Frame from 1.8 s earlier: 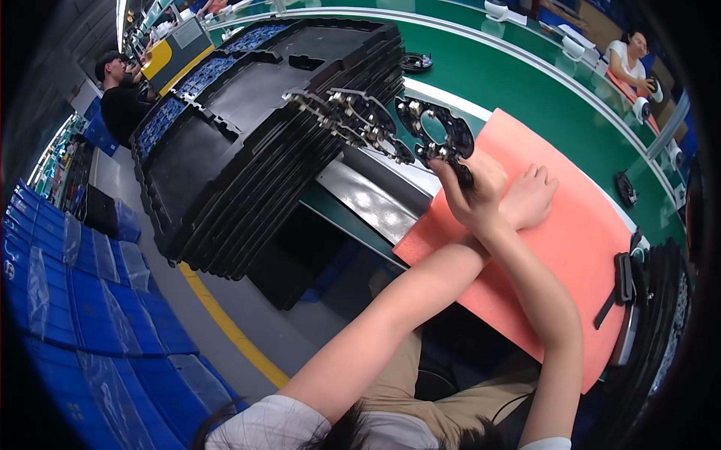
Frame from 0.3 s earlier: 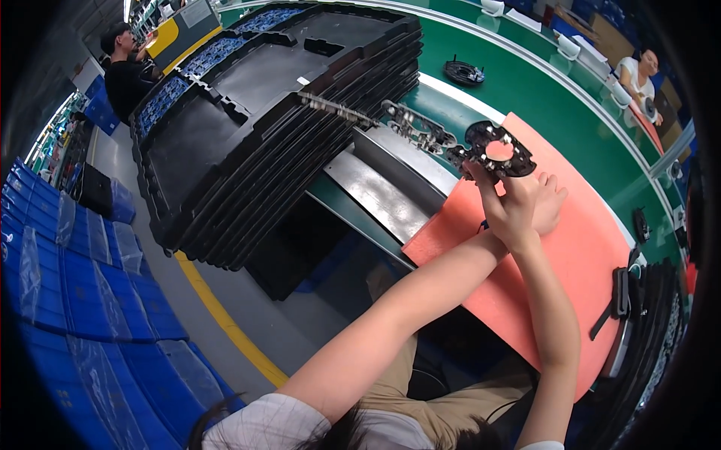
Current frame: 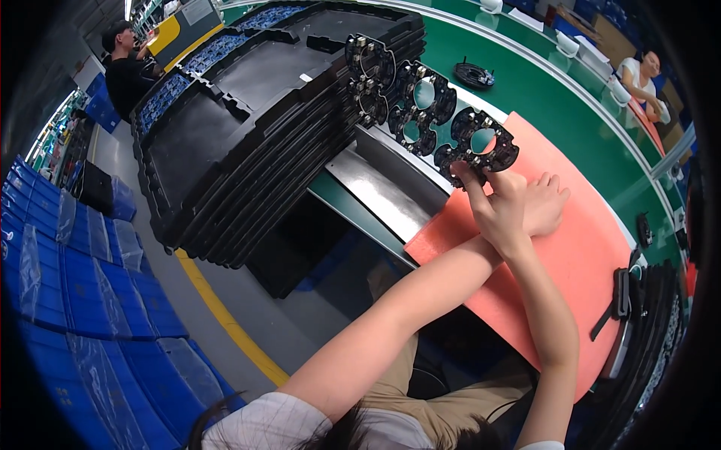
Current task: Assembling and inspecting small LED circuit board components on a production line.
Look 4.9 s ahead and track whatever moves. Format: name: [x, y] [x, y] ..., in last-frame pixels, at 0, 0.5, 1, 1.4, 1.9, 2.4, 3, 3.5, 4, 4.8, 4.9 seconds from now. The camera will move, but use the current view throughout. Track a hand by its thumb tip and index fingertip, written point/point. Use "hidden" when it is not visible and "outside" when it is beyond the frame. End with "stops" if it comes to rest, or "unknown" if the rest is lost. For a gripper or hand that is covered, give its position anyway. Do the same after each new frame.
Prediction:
figure-eight LED circuit board: [475, 146] [466, 145] [467, 144] [469, 146] [463, 145] [464, 141] [457, 140] [470, 144] [451, 161] [499, 163] [511, 163]
figure-eight LED circuit board: [368, 79] [354, 91] [366, 89] [372, 87] [367, 88] [368, 91] [377, 90] [383, 89] stops
right hand: [461, 169]/[462, 163] [455, 169]/[453, 167] [455, 169]/[455, 169] [458, 171]/[457, 168] [451, 171]/[455, 170] [449, 167]/[454, 174] [444, 166]/[452, 159] [469, 149]/[487, 106] [466, 154]/[473, 131] [518, 146]/[514, 128] [504, 136]/[503, 111]

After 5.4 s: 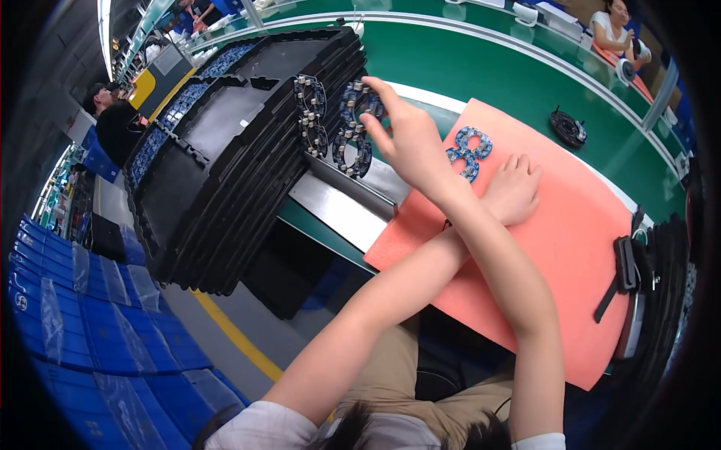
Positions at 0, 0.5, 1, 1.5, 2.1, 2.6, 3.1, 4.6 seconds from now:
figure-eight LED circuit board: [356, 127] [390, 149] [389, 158] stops
figure-eight LED circuit board: [311, 115] [311, 115] [311, 115] [336, 120] [355, 137] stops
thin circuit panel edge strip: hidden hidden hidden hidden hidden [346, 170] [404, 207] [568, 353]
right hand: [367, 120]/[370, 84] [404, 132]/[413, 112] [324, 95]/[335, 74] [355, 90]/[360, 86] [377, 104]/[382, 94] [385, 192]/[394, 188] [450, 221]/[455, 219] [510, 360]/[501, 368]

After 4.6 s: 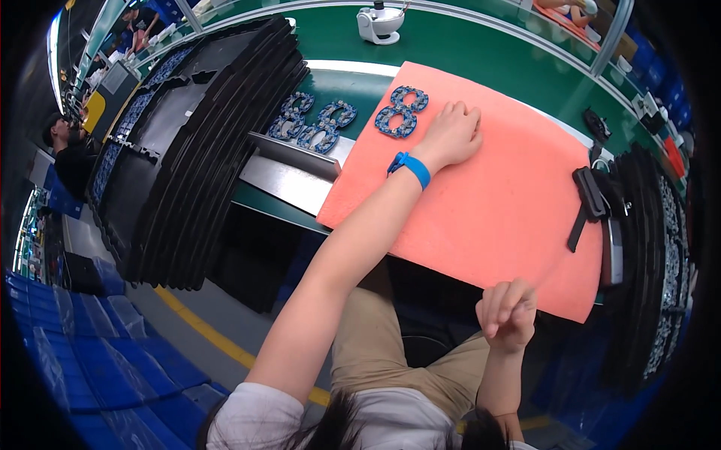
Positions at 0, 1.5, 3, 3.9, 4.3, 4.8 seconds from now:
figure-eight LED circuit board: [401, 111] [401, 111] [490, 153] [480, 148] [486, 145] [487, 133]
thin circuit panel edge strip: [543, 278] [430, 285] hidden hidden hidden hidden
left hand: [474, 133]/[470, 126] [473, 136]/[469, 127] [497, 173]/[504, 129] [482, 163]/[486, 140] [488, 164]/[490, 143] [499, 145]/[497, 150]
right hand: [483, 296]/[476, 307] [505, 241]/[489, 255] [517, 128]/[503, 136] [508, 120]/[490, 136] [514, 118]/[501, 134] [527, 117]/[499, 123]

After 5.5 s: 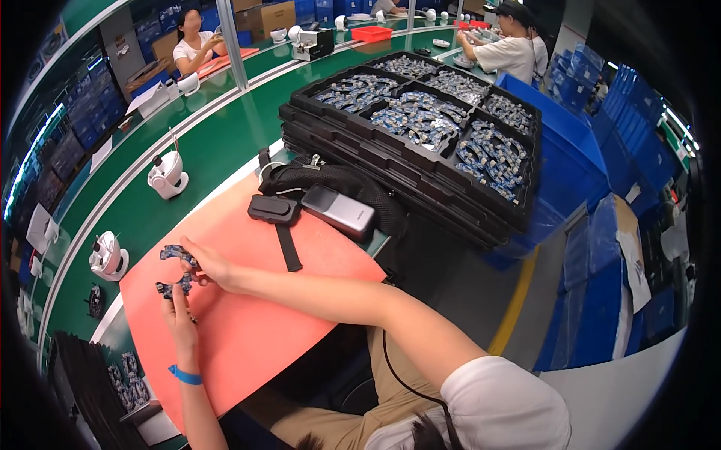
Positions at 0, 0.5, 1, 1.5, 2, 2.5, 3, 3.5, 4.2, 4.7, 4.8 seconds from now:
figure-eight LED circuit board: [179, 261] [176, 261] [189, 257] [185, 270] [311, 276] [536, 146] [531, 148] [524, 147] [499, 130] stops
left hand: [175, 287]/[184, 292] [165, 284]/[176, 289] [160, 283]/[174, 294] [161, 282]/[175, 292] [155, 283]/[167, 299] [172, 287]/[171, 303] [172, 288]/[174, 303] stops
right hand: [181, 240]/[190, 266] [178, 252]/[180, 269] [178, 256]/[186, 264] [175, 274]/[181, 282] [308, 269]/[297, 268] [530, 141]/[531, 143] [524, 141]/[526, 146] [514, 141]/[517, 146] [490, 126]/[493, 128] stops

